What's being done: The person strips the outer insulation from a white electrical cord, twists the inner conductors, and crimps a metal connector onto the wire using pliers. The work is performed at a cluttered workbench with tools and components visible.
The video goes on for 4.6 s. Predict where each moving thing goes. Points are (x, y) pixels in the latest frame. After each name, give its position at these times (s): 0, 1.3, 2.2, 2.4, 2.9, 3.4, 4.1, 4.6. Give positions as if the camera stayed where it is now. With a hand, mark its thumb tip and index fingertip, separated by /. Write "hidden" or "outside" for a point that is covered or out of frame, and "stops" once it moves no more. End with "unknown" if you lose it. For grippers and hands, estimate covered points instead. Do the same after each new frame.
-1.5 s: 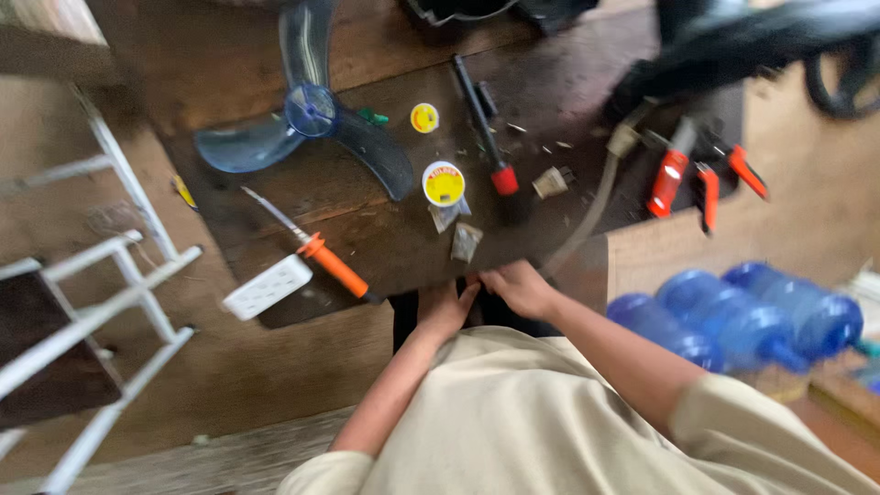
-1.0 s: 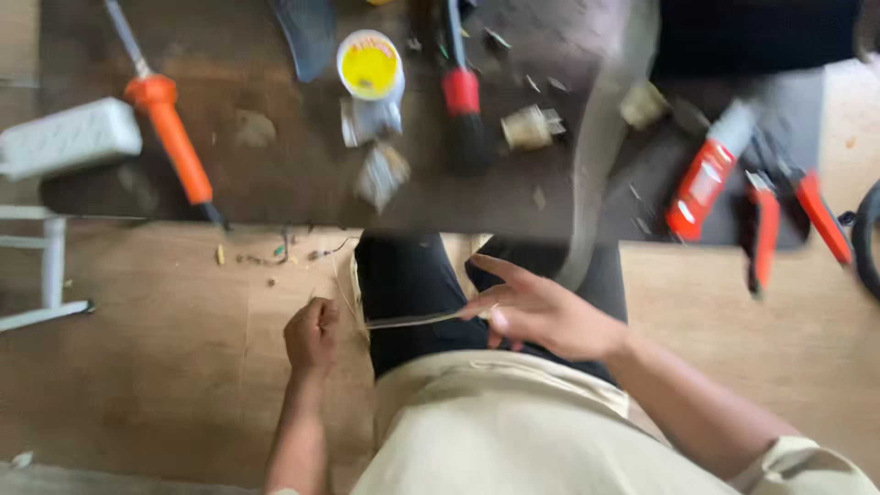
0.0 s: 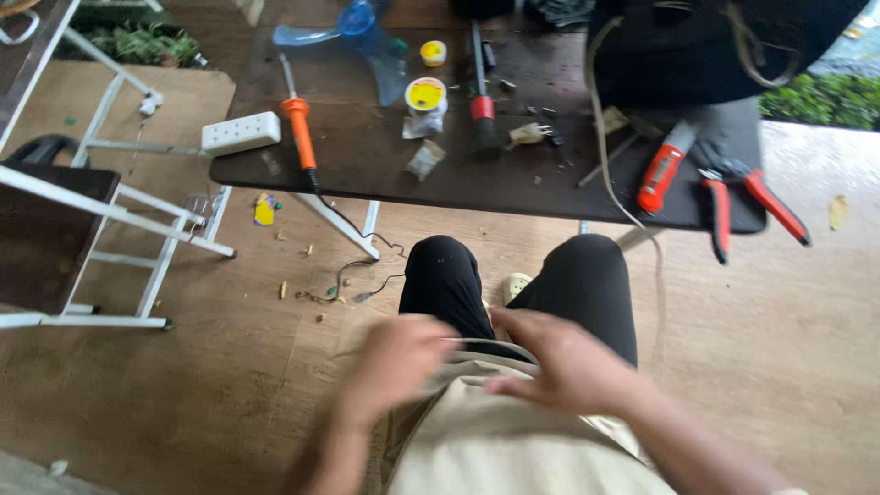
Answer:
white electrical cord: (481, 342) (529, 335) (573, 287) (574, 289) (566, 233) (613, 168) (588, 235) (603, 244)
small clear bag of blue terminals: (422, 125) (422, 125) (422, 125) (422, 125) (448, 137) (550, 138) (538, 154) (544, 148)
left hand: (445, 345)/(448, 344) (510, 333)/(502, 340) (538, 306)/(556, 307) (445, 206)/(443, 192) (434, 151)/(438, 130) (528, 149)/(537, 132) (519, 147)/(515, 120) (542, 162)/(538, 126)
right hand: (492, 383)/(492, 318) (535, 349)/(531, 331) (558, 245)/(532, 253) (553, 253)/(525, 246) (550, 242)/(556, 243) (574, 173)/(614, 158) (557, 160)/(598, 160) (549, 174)/(584, 171)

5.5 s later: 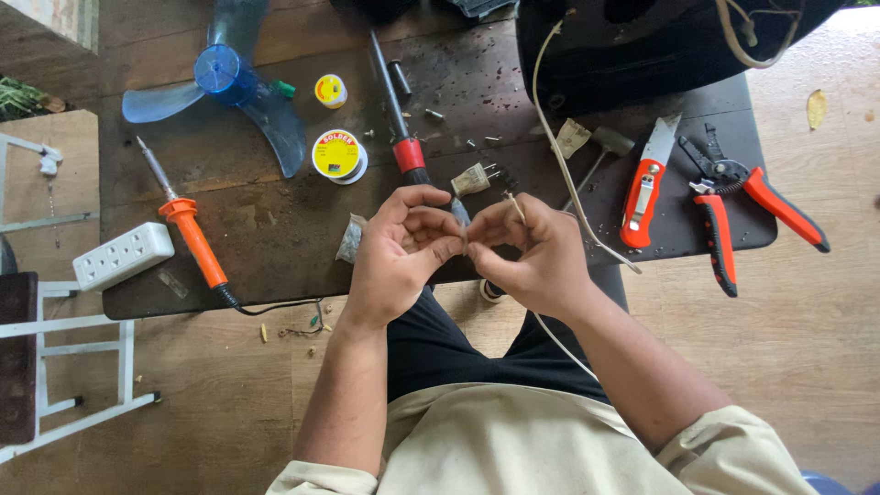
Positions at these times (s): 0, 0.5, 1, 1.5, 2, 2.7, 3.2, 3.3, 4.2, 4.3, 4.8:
small clear bag of blue terminals: (461, 216) (458, 224) (466, 220) (473, 216) (474, 220) (475, 225) (470, 231) (469, 233) (472, 229) (469, 232) (465, 223)
left hand: (459, 242)/(444, 203) (457, 237)/(456, 211) (464, 244)/(458, 230) (466, 248)/(462, 232) (466, 248)/(463, 237) (466, 247)/(462, 242) (461, 251)/(458, 246) (455, 249)/(451, 246) (447, 241)/(446, 227) (450, 244)/(445, 228) (435, 260)/(424, 249)
right hand: (470, 247)/(510, 241) (479, 236)/(516, 241) (481, 244)/(526, 236) (482, 239)/(530, 237) (481, 243)/(531, 243) (480, 250)/(530, 251) (486, 247)/(527, 253) (490, 243)/(529, 251) (466, 238)/(529, 249) (464, 241)/(524, 250) (464, 236)/(521, 255)

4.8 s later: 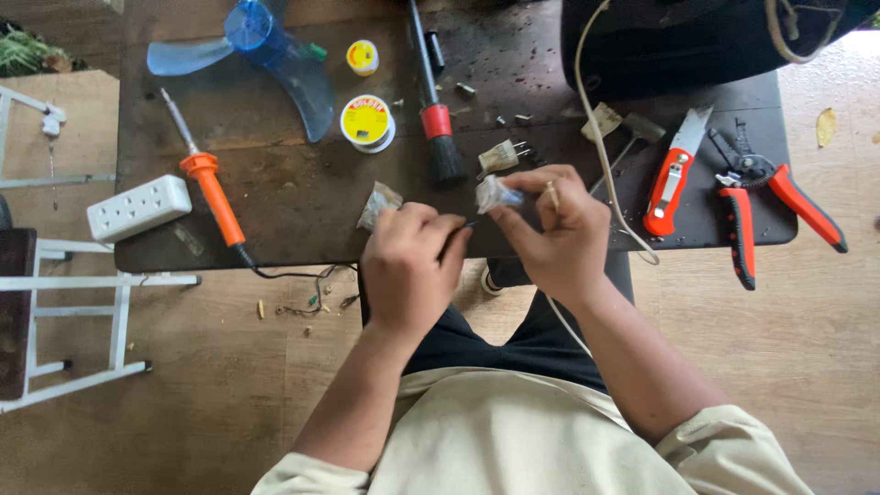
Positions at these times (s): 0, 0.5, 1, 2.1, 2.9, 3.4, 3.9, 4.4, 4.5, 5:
white electrical cord: (555, 308) (552, 310) (565, 313) (567, 277) (552, 285) (553, 284) (574, 265) (552, 288) (550, 291) (588, 248)
small clear bag of blue terminals: (498, 195) (409, 162) (336, 151) stops
small stained bag of metal connectors: (378, 206) (404, 215) (427, 222) (507, 268) (501, 270) (504, 280) (505, 277) (506, 276) (506, 274) (517, 249)
left hand: (465, 229)/(456, 217) (394, 166)/(385, 156) (438, 230)/(425, 199) (504, 292)/(501, 274) (496, 292)/(495, 285) (490, 287)/(485, 286) (489, 280)/(484, 272) (497, 279)/(494, 265) (499, 277)/(496, 263) (510, 250)/(500, 238)
right hand: (496, 209)/(553, 231) (489, 225)/(549, 239) (503, 224)/(563, 243) (517, 292)/(570, 300) (509, 297)/(531, 298) (520, 298)/(567, 298) (519, 282)/(569, 289) (515, 279)/(556, 294) (516, 280)/(558, 294) (531, 266)/(578, 274)

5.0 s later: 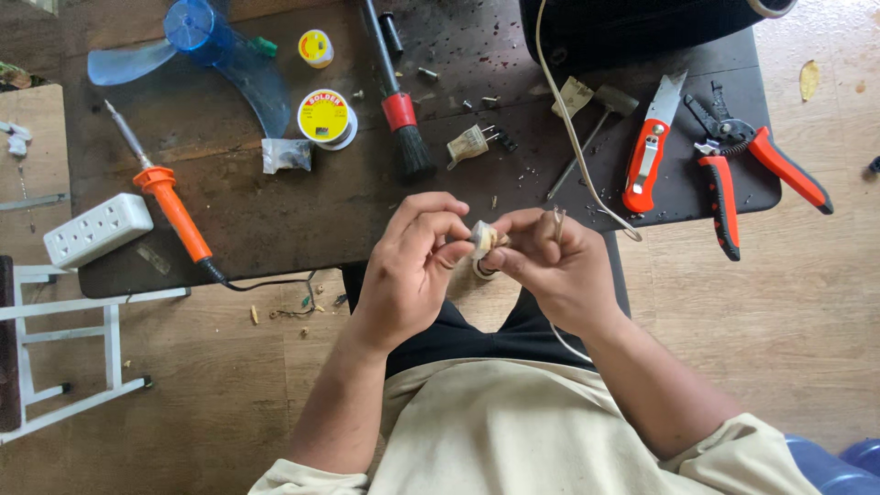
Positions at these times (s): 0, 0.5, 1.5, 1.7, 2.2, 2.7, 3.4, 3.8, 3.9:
white electrical cord: (557, 231) (568, 234) (552, 249) (538, 258) (467, 208) (405, 177) (543, 256) (564, 241) (565, 242)
small stained bag of metal connectors: (484, 239) (501, 230) (324, 167) stops
white two-pin plug: (467, 144) (467, 144) (467, 144) (467, 144) (370, 186) (365, 235) (453, 250) stops
left hand: (474, 242)/(463, 231) (444, 212)/(434, 204) (432, 191)/(439, 181) (473, 162)/(455, 133) (367, 208)/(387, 178) (346, 261)/(367, 198) (466, 268)/(442, 226) stops
right hand: (502, 256)/(550, 259) (513, 248)/(558, 259) (504, 261)/(540, 273) (499, 268)/(525, 269) (454, 228)/(474, 215) (423, 191)/(414, 173) (478, 259)/(480, 246) (488, 260)/(494, 245) (486, 259)/(496, 245)

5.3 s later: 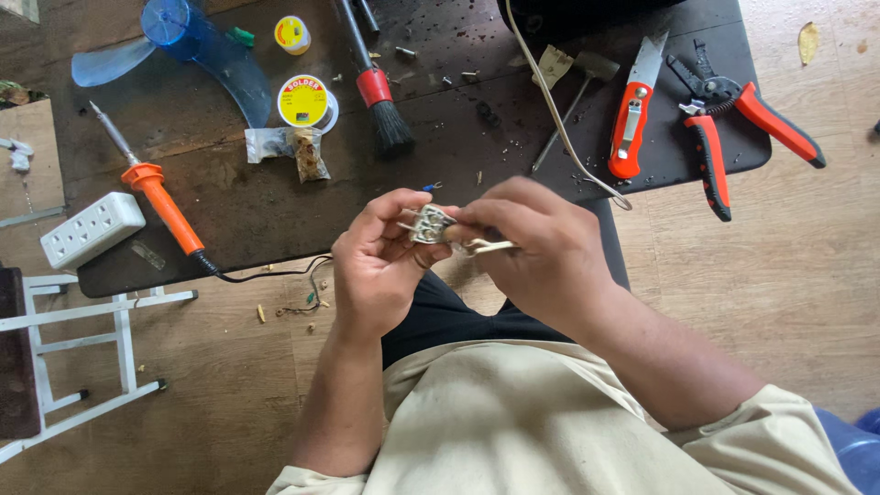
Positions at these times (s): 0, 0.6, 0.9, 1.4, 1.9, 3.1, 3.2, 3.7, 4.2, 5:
white electrical cord: (495, 246) (519, 210) (475, 269) (475, 253) (536, 237) (525, 236) (523, 239) (497, 252) (485, 266) (501, 246)
white two-pin plug: (430, 226) (433, 239) (430, 230) (431, 233) (444, 246) (449, 234) (450, 235) (454, 235) (451, 239) (459, 243)
small black wire connector: (450, 220) (448, 241) (451, 240) (455, 239) (459, 239) (467, 225) (468, 228) (473, 231) hidden hidden
left hand: (447, 240)/(428, 194) (444, 260)/(431, 208) (446, 251)/(426, 202) (445, 253)/(427, 208) (442, 240)/(436, 223) (463, 250)/(437, 212) (459, 256)/(438, 216) (470, 258)/(447, 213) (464, 259)/(446, 217) (473, 270)/(454, 221)
right hand: (474, 239)/(465, 217) (456, 249)/(458, 223) (473, 243)/(447, 220) (467, 239)/(457, 220) (474, 240)/(464, 243) (475, 236)/(484, 221) (475, 239)/(482, 216) (485, 238)/(482, 216) (491, 251)/(473, 221) (493, 255)/(488, 230)

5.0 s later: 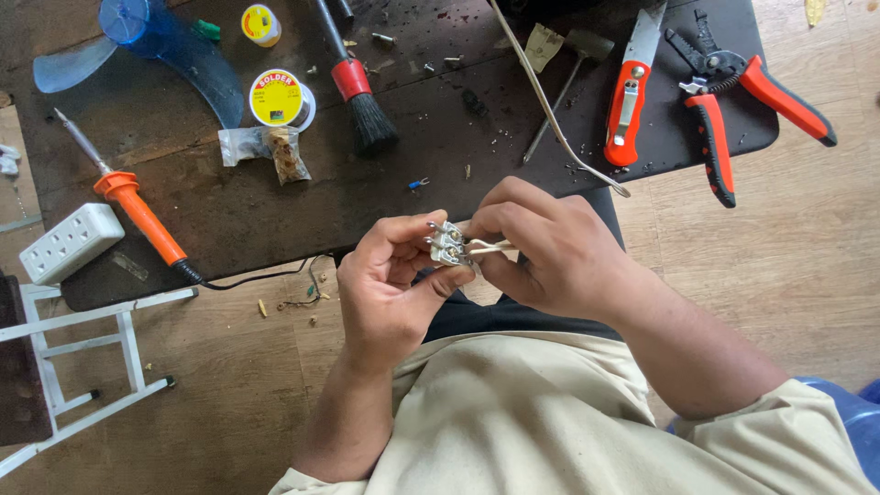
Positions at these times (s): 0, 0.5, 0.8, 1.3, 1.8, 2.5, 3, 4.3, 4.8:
white electrical cord: (492, 247) (475, 261) (504, 250) (492, 237) (473, 249) (473, 253) (481, 237) (508, 220) (504, 232)
white two-pin plug: (448, 245) (442, 248) (372, 196) (400, 230) (426, 254) (429, 257) (434, 247) (430, 243) (433, 230)
small black wire connector: hidden hidden hidden (457, 236) (444, 250) (445, 252) (452, 238) stops
left hand: (465, 273)/(442, 223) (456, 274)/(443, 228) (389, 214)/(352, 175) (415, 252)/(389, 201) (439, 277)/(416, 228) (439, 283)/(423, 229) (437, 266)/(430, 221) (439, 266)/(426, 217) (438, 246)/(427, 206)
right hand: (484, 256)/(478, 231) (480, 275)/(474, 243) (493, 245)/(485, 242) (470, 241)/(470, 236) (460, 263)/(456, 247) (461, 270)/(456, 253) (458, 252)/(466, 242) (457, 248)/(459, 244) (458, 244)/(464, 227)

